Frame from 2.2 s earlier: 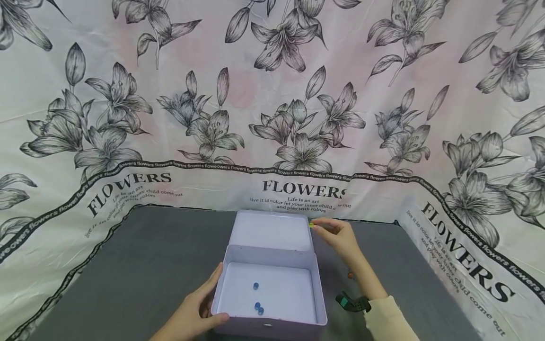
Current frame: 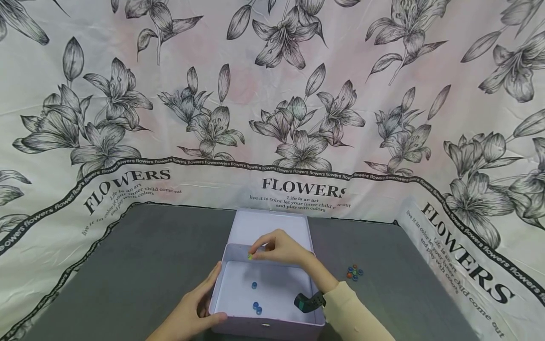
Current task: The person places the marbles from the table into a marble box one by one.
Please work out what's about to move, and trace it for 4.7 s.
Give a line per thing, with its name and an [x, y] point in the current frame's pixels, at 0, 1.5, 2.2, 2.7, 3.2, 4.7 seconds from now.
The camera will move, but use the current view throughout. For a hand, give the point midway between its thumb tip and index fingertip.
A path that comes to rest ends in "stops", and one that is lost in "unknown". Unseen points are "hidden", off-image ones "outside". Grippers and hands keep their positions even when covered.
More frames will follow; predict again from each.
yellow-green marble: [250, 257] [259, 300] stops
right hand: [255, 255] [306, 238] [350, 258] [355, 270] [356, 270] [357, 264]

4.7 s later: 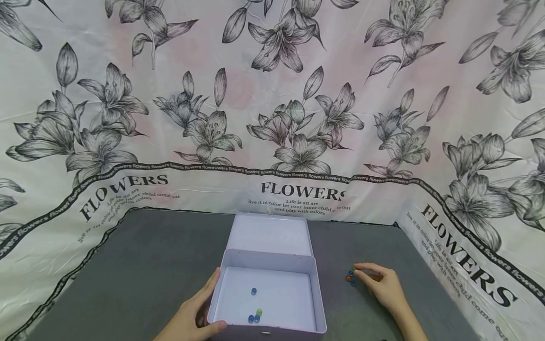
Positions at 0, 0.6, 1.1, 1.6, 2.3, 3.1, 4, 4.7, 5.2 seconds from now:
green glass marble: [355, 272] [331, 252] [302, 235] [279, 232] [253, 246] [245, 259] [250, 294] stops
right hand: [357, 268] [336, 250] [310, 234] [289, 227] [263, 241] [255, 255] [254, 260] [284, 243] [324, 248]

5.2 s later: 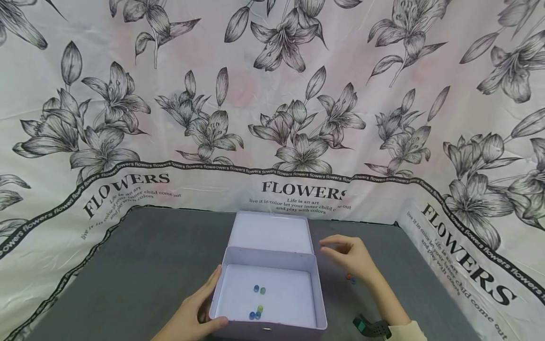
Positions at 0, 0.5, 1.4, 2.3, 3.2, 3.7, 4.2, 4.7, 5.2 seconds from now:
red glass marble: [348, 277] [348, 277] hidden [349, 277] [346, 270] [342, 247] [323, 233] [299, 223] [277, 222]
right hand: [325, 246] [353, 263] [352, 274] [353, 277] [349, 269] [345, 247] [327, 231] [306, 222] [283, 222]

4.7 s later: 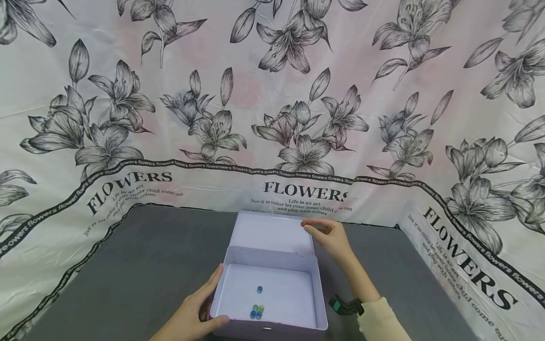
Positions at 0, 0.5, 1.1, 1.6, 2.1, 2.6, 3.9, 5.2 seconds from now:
red glass marble: [302, 224] [281, 222] [260, 242] [254, 253] [253, 261] [259, 300] stops
right hand: [308, 223] [285, 222] [265, 242] [257, 253] [256, 263] [261, 256] [357, 266] [365, 276]

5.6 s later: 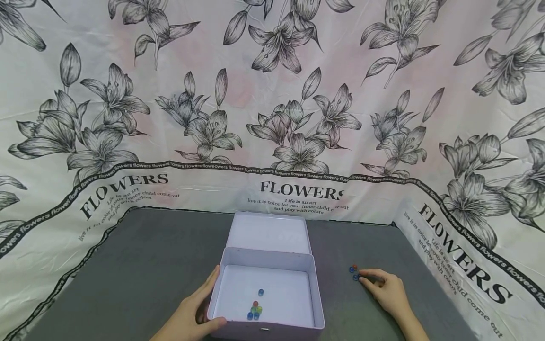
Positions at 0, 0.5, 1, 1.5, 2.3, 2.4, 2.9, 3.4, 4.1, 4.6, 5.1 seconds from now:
blue glass marble: [360, 276] [356, 266] [347, 245] [327, 231] [287, 223] [283, 223] [264, 233] [250, 245] [242, 256] [261, 302] [261, 302]
right hand: [362, 275] [360, 263] [351, 245] [332, 230] [292, 223] [288, 223] [270, 233] [255, 245] [247, 256] [249, 252] [279, 239]

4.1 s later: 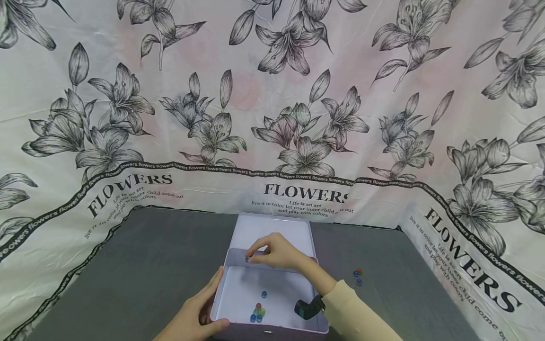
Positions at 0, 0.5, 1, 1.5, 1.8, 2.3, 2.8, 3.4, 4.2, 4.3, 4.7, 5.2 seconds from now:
blue glass marble: [247, 260] [265, 306] stops
blue glass marble: [359, 282] [359, 282] [359, 282] [359, 282] [359, 282] [359, 282] [359, 282] [358, 281] [353, 263] [348, 258] [331, 241] [313, 225]
right hand: [252, 259] [254, 255] [284, 242] [327, 247] [353, 254] [362, 274] [362, 279] [362, 279] [356, 261] [353, 256] [336, 239] [318, 224]

